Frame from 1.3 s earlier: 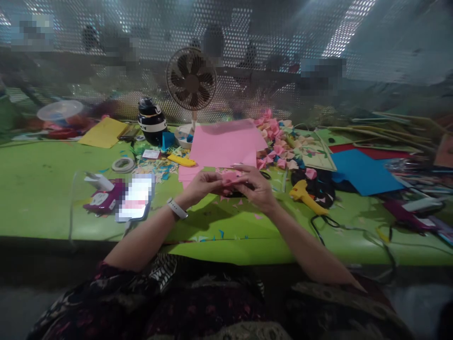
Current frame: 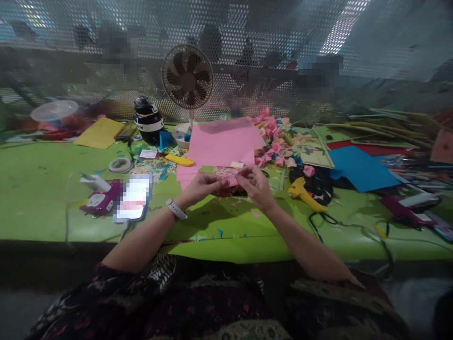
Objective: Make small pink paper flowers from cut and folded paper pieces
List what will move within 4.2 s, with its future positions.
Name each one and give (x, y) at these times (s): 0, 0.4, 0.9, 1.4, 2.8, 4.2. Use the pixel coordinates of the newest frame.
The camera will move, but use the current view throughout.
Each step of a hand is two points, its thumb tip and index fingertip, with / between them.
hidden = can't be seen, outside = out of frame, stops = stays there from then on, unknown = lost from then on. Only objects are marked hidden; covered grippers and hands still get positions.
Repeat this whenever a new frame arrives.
small folded pink paper piece: (230, 179) (230, 179) (228, 179) (226, 181) (217, 169) (211, 163)
black-handled scissors: (259, 171) (259, 171) (259, 171) (259, 171) (254, 171) (240, 169)
left hand: (230, 183)/(230, 186) (230, 184)/(229, 188) (231, 186)/(229, 190) (231, 184)/(228, 189) (223, 171)/(217, 175) (217, 162)/(213, 169)
right hand: (234, 177)/(238, 176) (231, 178)/(235, 183) (231, 178)/(234, 183) (229, 180)/(233, 188) (259, 177)/(259, 171) (247, 183)/(247, 176)

